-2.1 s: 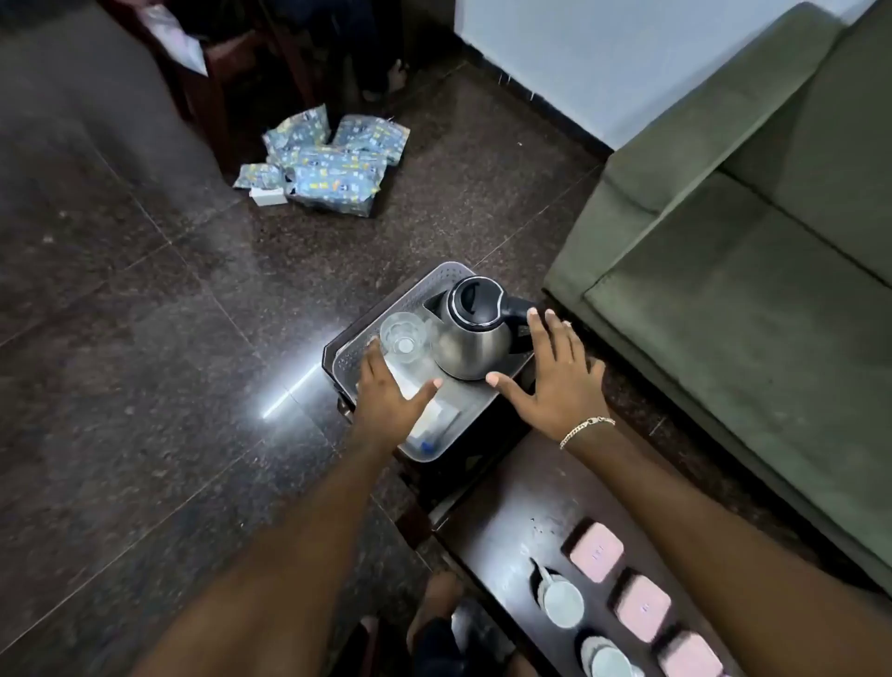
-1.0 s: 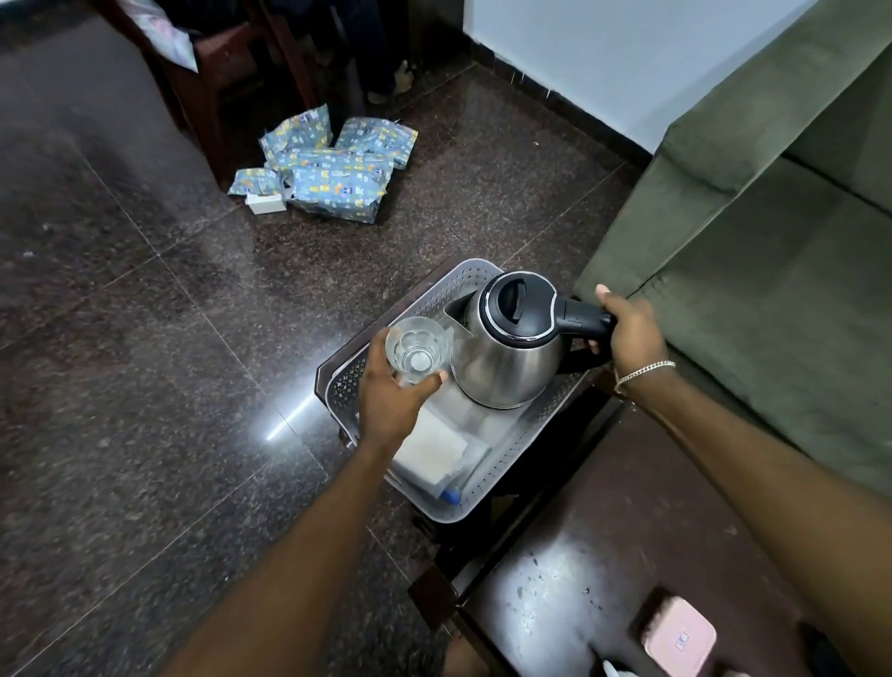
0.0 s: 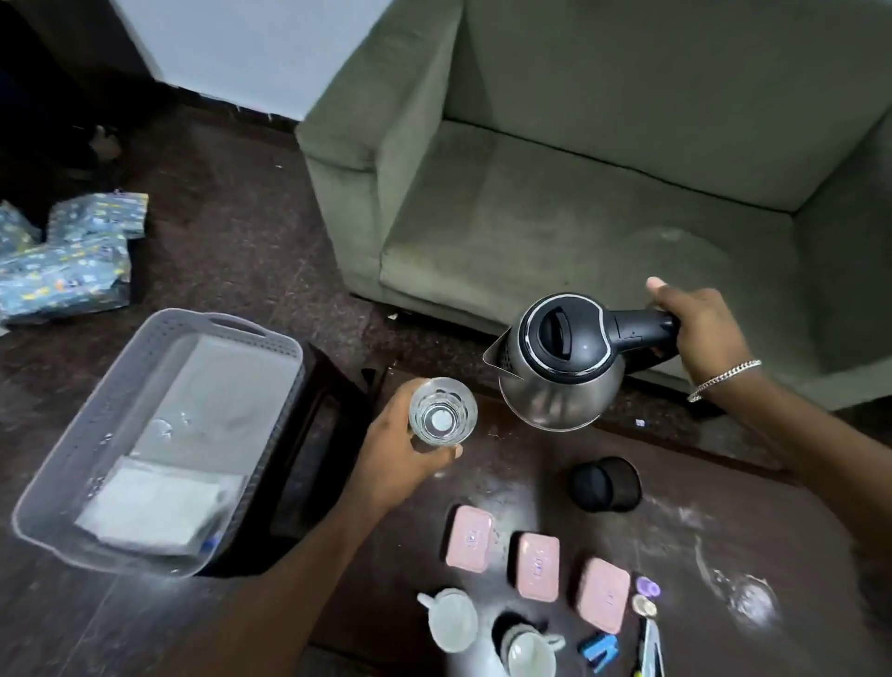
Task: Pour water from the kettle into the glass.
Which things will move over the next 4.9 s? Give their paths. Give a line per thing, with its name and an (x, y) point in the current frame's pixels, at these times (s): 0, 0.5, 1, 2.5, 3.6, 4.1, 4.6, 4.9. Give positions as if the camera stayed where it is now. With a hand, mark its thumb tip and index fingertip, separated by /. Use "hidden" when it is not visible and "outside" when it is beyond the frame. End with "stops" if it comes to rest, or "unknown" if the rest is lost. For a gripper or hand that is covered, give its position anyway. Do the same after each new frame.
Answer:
steel electric kettle: (564, 360) (618, 384) (620, 402) (629, 410) (625, 406) (619, 391) (437, 320) (263, 298)
clear drinking glass: (442, 413) (514, 437) (523, 445) stops
left hand: (458, 452)/(436, 390) (527, 471)/(511, 417) (537, 478)/(520, 424) (532, 483)/(515, 428) (528, 489)/(499, 418) (519, 463)/(489, 386) (417, 398)/(372, 321) (251, 378)/(187, 293)
right hand: (646, 279)/(654, 335) (643, 300)/(694, 342) (620, 334)/(652, 364) (622, 344)/(662, 373) (634, 343)/(665, 378) (669, 312)/(714, 357) (520, 218)/(540, 277) (343, 195)/(358, 243)

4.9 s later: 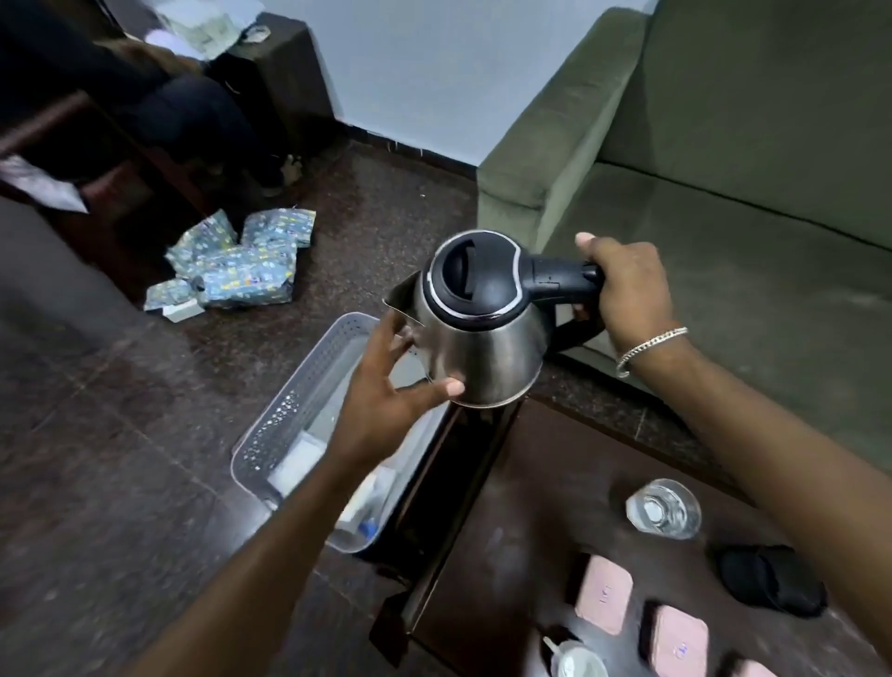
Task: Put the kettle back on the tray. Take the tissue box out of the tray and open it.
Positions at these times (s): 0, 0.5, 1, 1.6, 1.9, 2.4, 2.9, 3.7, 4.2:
steel electric kettle: (481, 318) (372, 350) (382, 368) stops
clear zip bag with blue seal: (309, 472) (309, 472) (309, 472) (309, 472) (309, 472) (321, 475) (334, 434) (693, 544) (824, 573)
folded white tissue: (304, 468) (304, 468) (304, 468) (304, 468) (304, 468) (319, 473) (336, 428) (727, 532) (830, 564)
left hand: (461, 387)/(420, 305) (358, 400)/(327, 331) (364, 411)/(336, 349) (361, 412)/(326, 361) (327, 465)/(307, 422) (313, 474)/(290, 462) (339, 385)/(331, 421) (632, 480)/(644, 481) (757, 535)/(785, 515)
right hand: (577, 236)/(575, 279) (429, 296)/(433, 334) (435, 322)/(433, 349) (433, 314)/(433, 351) (433, 340)/(439, 341) (325, 502)/(352, 473) (355, 473)/(349, 443) (720, 531)/(731, 515) (810, 591)/(869, 543)

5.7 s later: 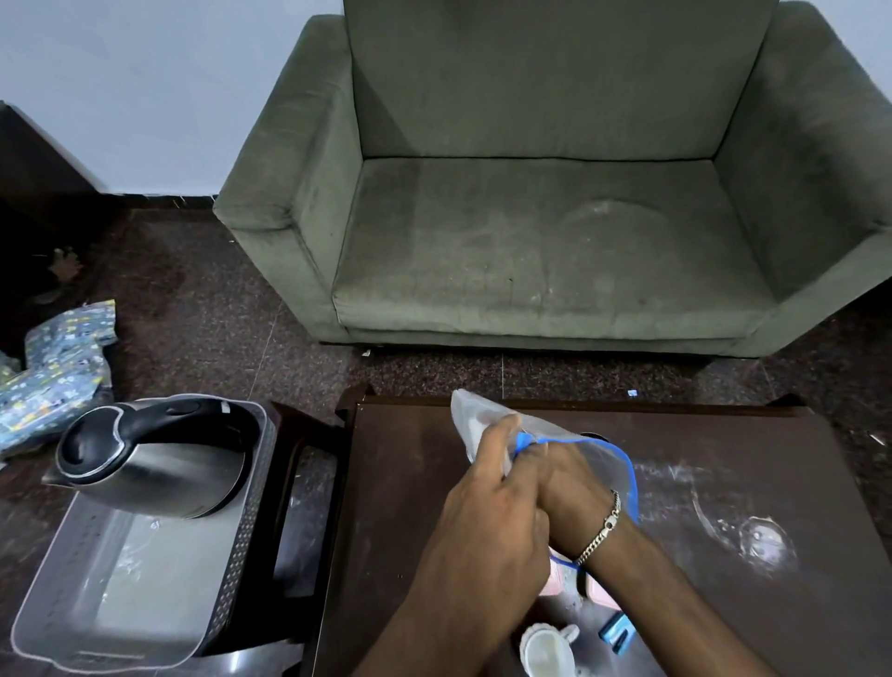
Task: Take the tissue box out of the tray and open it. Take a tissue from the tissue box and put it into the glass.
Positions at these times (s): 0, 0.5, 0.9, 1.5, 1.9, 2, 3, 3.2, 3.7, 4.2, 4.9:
clear zip bag with blue seal: (537, 440) (499, 410) (496, 415) (505, 469) (495, 473) (491, 475) (510, 491) (509, 494) (515, 456) (532, 441) (538, 463)
folded white tissue: (481, 433) (504, 443) (515, 447) (520, 470) (603, 393) (656, 357) (593, 460) (589, 461) (607, 454) stops
left hand: (522, 512)/(546, 455) (469, 466)/(481, 420) (473, 471)/(484, 428) (462, 472)/(477, 423) (444, 470)/(454, 426) (445, 469)/(451, 428) (465, 478)/(473, 439) (463, 479)/(470, 444) (468, 465)/(474, 430) (448, 494)/(465, 447) (454, 398)/(419, 328)
right hand: (530, 521)/(533, 507) (498, 467)/(478, 408) (493, 469)/(503, 440) (535, 472)/(548, 467) (638, 388)/(617, 348) (698, 338)/(687, 300) (621, 453)/(596, 442) (603, 461)/(594, 445) (522, 536)/(539, 490) (610, 459)/(609, 453) (615, 418)/(615, 347)

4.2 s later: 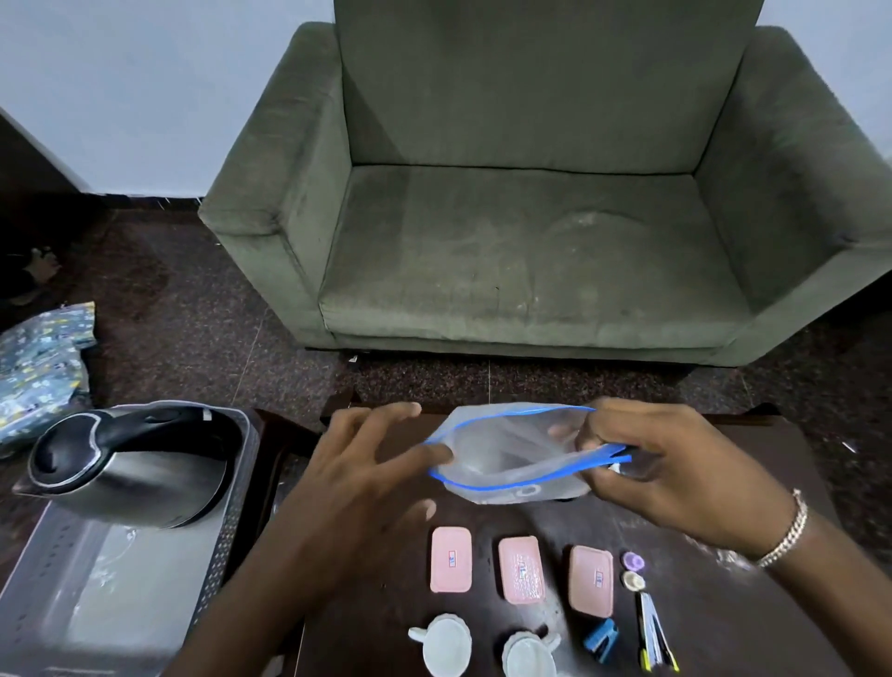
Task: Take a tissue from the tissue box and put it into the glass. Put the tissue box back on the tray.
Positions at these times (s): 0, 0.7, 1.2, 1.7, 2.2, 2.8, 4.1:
clear zip bag with blue seal: (513, 451) (520, 476) (525, 452) (514, 452) (374, 510) (92, 599) (116, 639)
left hand: (430, 504)/(447, 457) (437, 409)/(402, 340) (483, 444)/(471, 408) (455, 444)/(447, 409) (317, 472)/(295, 479) (64, 618)/(79, 543) (167, 590)/(157, 541)
right hand: (588, 470)/(587, 464) (593, 430)/(594, 360) (587, 415)/(605, 343) (575, 430)/(571, 397) (446, 450)/(446, 430) (167, 589)/(171, 561) (207, 573)/(220, 518)

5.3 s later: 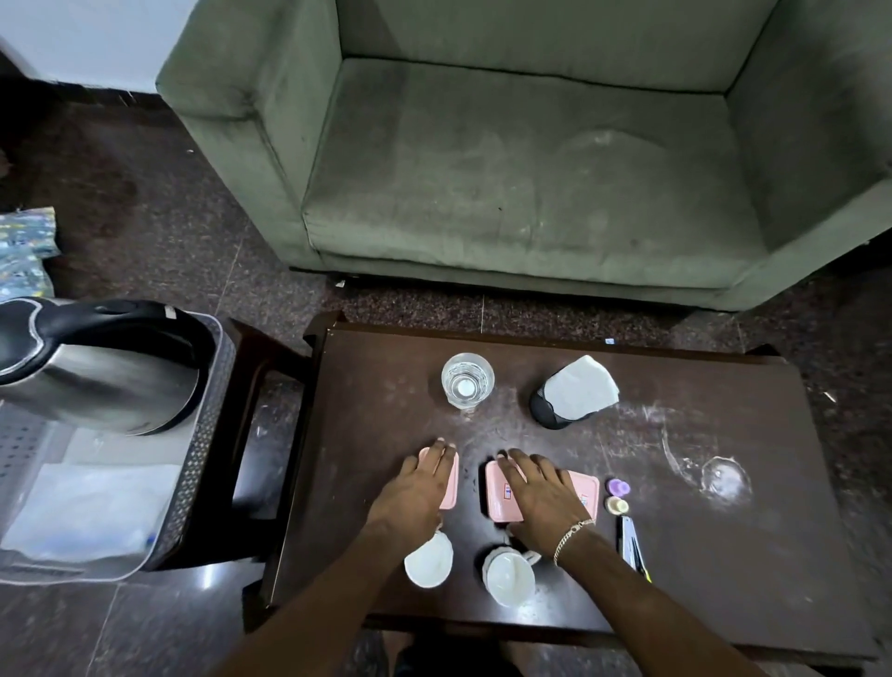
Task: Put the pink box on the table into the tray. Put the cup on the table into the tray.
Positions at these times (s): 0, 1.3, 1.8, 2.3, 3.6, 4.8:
small pink box: (439, 477) (58, 500) (88, 510) stops
small pink box: (505, 490) (115, 484) (131, 500) (125, 504) (148, 494) (148, 494)
small pink box: (581, 496) (581, 496) (581, 496) (581, 496) (573, 504) (346, 428)
small white cup: (509, 576) (509, 576) (509, 576) (509, 576) (520, 578) (241, 451)
left hand: (438, 514)/(449, 439) (28, 554)/(71, 459) (57, 558)/(99, 464) (69, 557)/(98, 452) (525, 628)/(536, 544) (252, 483)/(230, 427)
right hand: (511, 537)/(502, 460) (97, 533)/(119, 436) (125, 527)/(138, 457) (112, 536)/(138, 455) (574, 543)/(578, 470) (345, 481)/(355, 382)

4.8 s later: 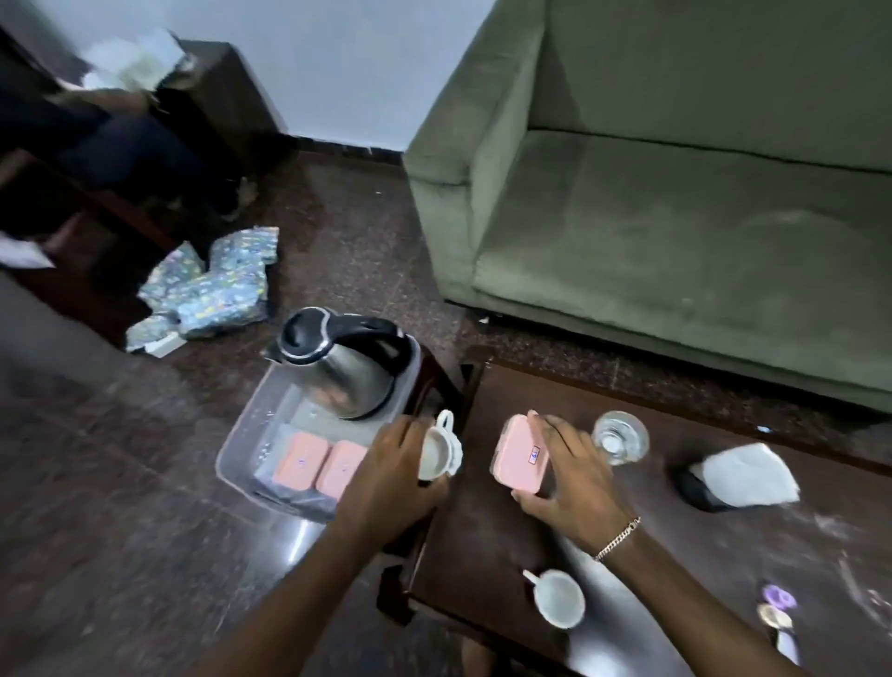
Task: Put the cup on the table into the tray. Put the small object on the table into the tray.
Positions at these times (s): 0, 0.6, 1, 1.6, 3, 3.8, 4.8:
small pink box: (520, 454) (278, 456) (239, 453) (259, 453) (271, 450) stops
small white cup: (559, 597) (559, 597) (559, 597) (559, 597) (558, 598) (560, 546) (363, 420)
small white cup: (436, 451) (251, 401) (265, 377) (286, 392) (284, 401) stops
yellow and silver stapler: (771, 654) (771, 654) (771, 654) (771, 654) (771, 654) (786, 655) (465, 504)
left hand: (444, 479)/(432, 430) (271, 421)/(248, 395) (280, 399)/(260, 374) (295, 412)/(285, 373) (552, 651)/(580, 575) (556, 574)/(566, 522) (367, 442)/(349, 404)
right hand: (516, 498)/(531, 415) (264, 488)/(293, 425) (237, 487)/(261, 442) (261, 483)/(268, 437) (674, 609)/(678, 595) outside (456, 514)/(465, 513)

